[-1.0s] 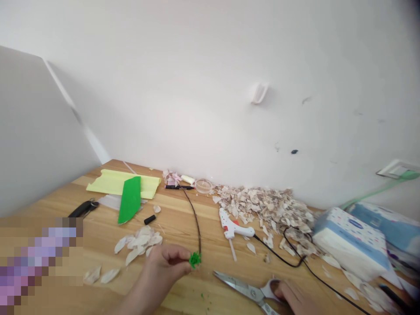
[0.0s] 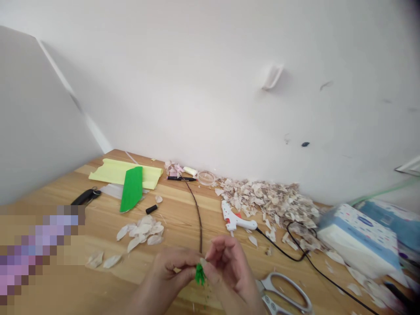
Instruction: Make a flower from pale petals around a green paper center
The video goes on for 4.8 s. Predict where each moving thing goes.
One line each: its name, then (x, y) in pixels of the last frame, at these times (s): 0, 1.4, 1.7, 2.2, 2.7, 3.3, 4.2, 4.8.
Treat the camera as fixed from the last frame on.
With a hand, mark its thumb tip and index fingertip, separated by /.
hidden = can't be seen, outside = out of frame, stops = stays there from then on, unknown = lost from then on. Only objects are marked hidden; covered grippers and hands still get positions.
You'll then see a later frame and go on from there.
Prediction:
green fringed paper flower center: (200, 275) (191, 245) (179, 267) (178, 272) (176, 270) (169, 252) (174, 287) (174, 291)
pale petal: (155, 240) (155, 240) (155, 240) (155, 240) (155, 240) (195, 255) (180, 276) (179, 279)
left hand: (205, 269)/(213, 277) (195, 257)/(201, 263) (178, 270)/(177, 293) (173, 280)/(174, 293) (173, 280)/(171, 283) (172, 263)/(177, 270) (176, 285)/(179, 291) (177, 286)/(179, 295)
right hand: (208, 258)/(213, 246) (207, 241)/(209, 242) (191, 233)/(188, 235) (164, 230)/(162, 230) (163, 234)/(163, 234) (198, 250)/(202, 250) (188, 259)/(188, 271) (189, 260)/(184, 279)

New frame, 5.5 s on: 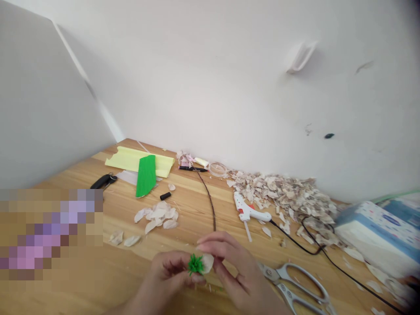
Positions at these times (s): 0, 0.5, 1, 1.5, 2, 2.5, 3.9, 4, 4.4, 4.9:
green fringed paper flower center: (196, 264) (194, 263) (200, 265) (190, 247) (190, 242) (195, 253) (198, 250) (198, 250) (197, 254) (199, 257)
pale petal: (207, 262) (210, 243) (205, 255) (195, 247) (196, 240) (199, 245) (201, 245) (201, 245) (200, 248) (203, 242)
left hand: (202, 275)/(199, 281) (193, 262)/(200, 261) (193, 260)/(204, 250) (198, 253)/(197, 252) (199, 252)/(201, 246) (199, 258)/(203, 250) (205, 265)/(209, 248) (204, 267)/(207, 252) (203, 265)/(199, 262) (199, 262)/(202, 261)
right hand: (215, 260)/(200, 251) (219, 249)/(215, 249) (216, 261)/(213, 266) (219, 258)/(212, 245) (202, 251)/(200, 229) (205, 248)/(201, 231) (199, 254)/(202, 239) (199, 256)/(199, 248) (198, 261)/(198, 251) (205, 240)/(205, 245)

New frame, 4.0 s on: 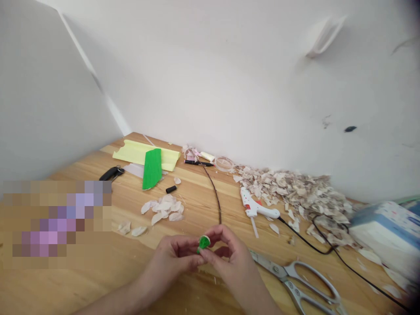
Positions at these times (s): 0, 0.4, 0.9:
left hand: (210, 260)/(212, 246) (208, 258)/(204, 255) (205, 255)/(208, 254)
right hand: (204, 250)/(205, 242) (203, 254)/(204, 244) (211, 234)/(210, 239)

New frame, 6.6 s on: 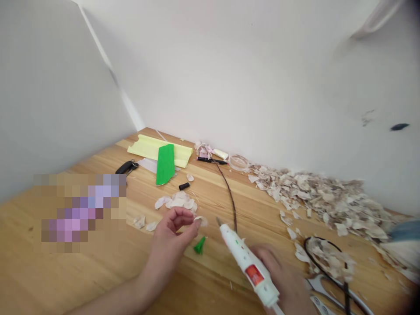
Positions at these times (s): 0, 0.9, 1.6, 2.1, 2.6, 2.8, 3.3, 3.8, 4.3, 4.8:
green fringed paper flower center: (199, 247) (198, 249) (252, 236) (267, 227) (257, 229) (253, 228) (249, 229) (248, 228) (248, 231) (251, 234)
pale petal: (201, 221) (198, 217) (223, 224) (241, 219) (242, 227) (241, 227) (240, 228) (239, 228) (239, 230) (242, 233)
white hot glue gun: (250, 267) (251, 248) stops
left hand: (201, 219)/(190, 217) (199, 213)/(189, 212) (228, 217)/(213, 214) (244, 217)/(230, 210) (242, 220)/(225, 207) (241, 219)/(224, 207) (241, 221)/(223, 209) (241, 221)/(223, 209) (240, 224)/(225, 213) (240, 218)/(225, 208)
right hand: (250, 268)/(246, 251) (216, 258)/(199, 246) (253, 245)/(254, 231) (269, 237)/(270, 229) (260, 240)/(263, 235) (258, 239)/(263, 236) (256, 239)/(263, 238) (255, 238)/(262, 237) (253, 240)/(261, 239) (255, 245)/(262, 242)

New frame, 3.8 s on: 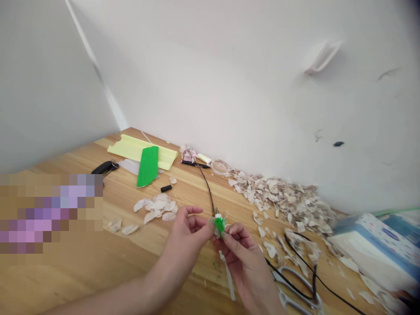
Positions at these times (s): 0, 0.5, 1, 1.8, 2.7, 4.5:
green fringed paper flower center: (219, 225) (219, 227) (221, 229) (224, 231) (227, 227) (235, 223)
pale petal: (214, 227) (213, 229) (215, 231) (217, 233) (218, 227) (228, 233)
left hand: (216, 220)/(201, 210) (214, 223)/(202, 213) (214, 217)/(202, 208) (218, 223)/(206, 209) (213, 222)/(206, 207) (220, 237)/(211, 214)

